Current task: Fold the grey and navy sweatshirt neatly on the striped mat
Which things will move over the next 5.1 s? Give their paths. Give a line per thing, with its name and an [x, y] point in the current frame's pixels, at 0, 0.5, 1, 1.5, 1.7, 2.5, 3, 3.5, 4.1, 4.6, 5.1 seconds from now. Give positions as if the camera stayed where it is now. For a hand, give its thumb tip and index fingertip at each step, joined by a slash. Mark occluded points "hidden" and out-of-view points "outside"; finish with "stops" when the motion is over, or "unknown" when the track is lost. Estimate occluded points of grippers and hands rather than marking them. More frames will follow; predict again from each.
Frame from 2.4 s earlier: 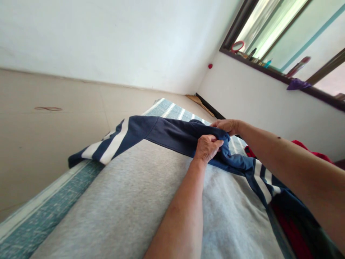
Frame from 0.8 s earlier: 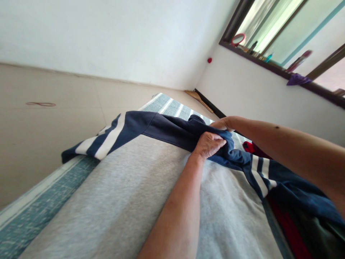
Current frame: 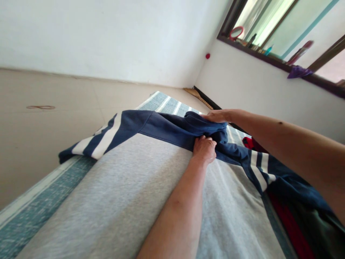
grey and navy sweatshirt: [159, 180] [164, 177] [164, 177] [164, 177] [163, 177] [162, 177] [162, 177] [164, 178] [165, 176] [165, 175] [166, 173]
left hand: [212, 150]/[216, 149] [216, 152]/[217, 152] [218, 155]/[220, 153] [218, 156]/[219, 153] [218, 155]/[219, 153] [218, 155]/[216, 150] [209, 148]/[209, 144] [211, 148]/[210, 144] [211, 148]/[210, 144] [206, 143]/[206, 138] [203, 141]/[205, 132]
right hand: [197, 115]/[204, 124] [207, 117]/[208, 115] [220, 146]/[225, 146] [224, 145]/[227, 144] [224, 147]/[228, 144] [220, 139]/[223, 140] [212, 133]/[215, 134] [214, 143]/[209, 140] [213, 152]/[218, 145] [208, 141]/[211, 136] [204, 138]/[203, 134]

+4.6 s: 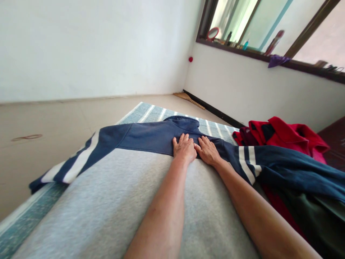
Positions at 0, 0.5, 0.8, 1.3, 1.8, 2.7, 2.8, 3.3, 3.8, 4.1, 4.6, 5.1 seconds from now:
grey and navy sweatshirt: [155, 186] [156, 184] [158, 183] [157, 184] [159, 183] [179, 181] [181, 181] [180, 178] [172, 180] [169, 182] [165, 184] [166, 183]
left hand: [193, 146]/[193, 141] [189, 145]/[191, 135] [189, 144]/[192, 137] [189, 144]/[192, 137] [189, 144]/[192, 137] [182, 136]/[185, 135] [187, 136]/[189, 135] [200, 138]/[203, 138] [190, 141]/[192, 138] [183, 144]/[184, 136] [160, 142]/[155, 133] [155, 140]/[146, 131]
right hand: [195, 144]/[199, 138] [191, 141]/[190, 137] [191, 142]/[194, 137] [195, 142]/[203, 139] [193, 144]/[198, 142] [193, 145]/[200, 140] [194, 145]/[200, 140] [195, 146]/[201, 139] [193, 147]/[202, 142] stops

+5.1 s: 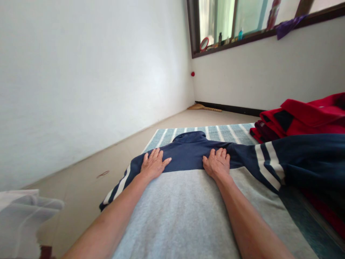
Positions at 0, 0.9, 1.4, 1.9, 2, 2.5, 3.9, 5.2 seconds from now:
grey and navy sweatshirt: [188, 196] [186, 195] [185, 194] [186, 194] [186, 193] [189, 194] [200, 193] [190, 193]
left hand: [170, 159]/[164, 152] [168, 158]/[162, 153] [162, 158]/[160, 153] [172, 156]/[166, 150] [173, 157]/[166, 151] [188, 153]/[187, 147] unknown

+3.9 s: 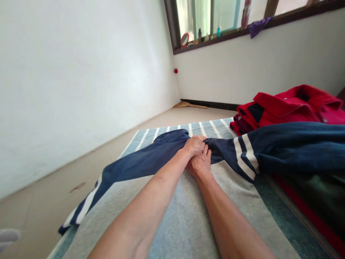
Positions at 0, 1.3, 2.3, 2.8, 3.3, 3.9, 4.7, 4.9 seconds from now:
grey and navy sweatshirt: [183, 196] [174, 197] stops

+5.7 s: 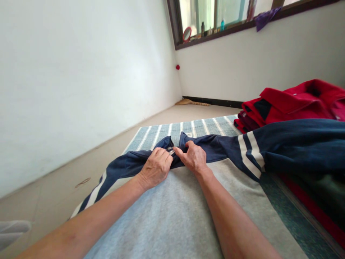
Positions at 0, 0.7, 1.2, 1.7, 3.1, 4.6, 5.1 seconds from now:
left hand: [169, 161]/[170, 165] [169, 157]/[166, 158] [185, 144]/[185, 148] [188, 137]/[188, 138] [194, 138]/[188, 121] [169, 151]/[170, 152] [164, 151]/[167, 148]
right hand: [176, 148]/[185, 148] [190, 147]/[191, 145] [190, 142]/[188, 145] [193, 141]/[187, 142] [197, 137]/[196, 133] [201, 143]/[194, 141] [187, 146]/[179, 140]

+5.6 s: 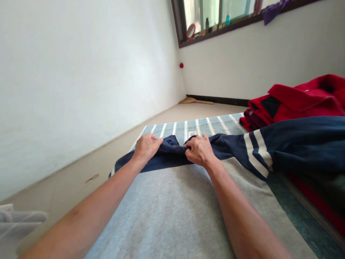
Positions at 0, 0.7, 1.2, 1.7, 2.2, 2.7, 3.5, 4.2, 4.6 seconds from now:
left hand: [162, 140]/[159, 142] [158, 148]/[158, 147] [159, 148]/[159, 147] [167, 140]/[164, 142] [164, 141]/[163, 139] [162, 141]/[160, 139] [169, 145]/[163, 146] [161, 141]/[162, 140] [168, 143]/[168, 145]
right hand: [189, 150]/[188, 152] [188, 154]/[187, 156] [176, 154]/[178, 154] [179, 157]/[177, 157] [177, 160]/[176, 158] [172, 156]/[172, 159] stops

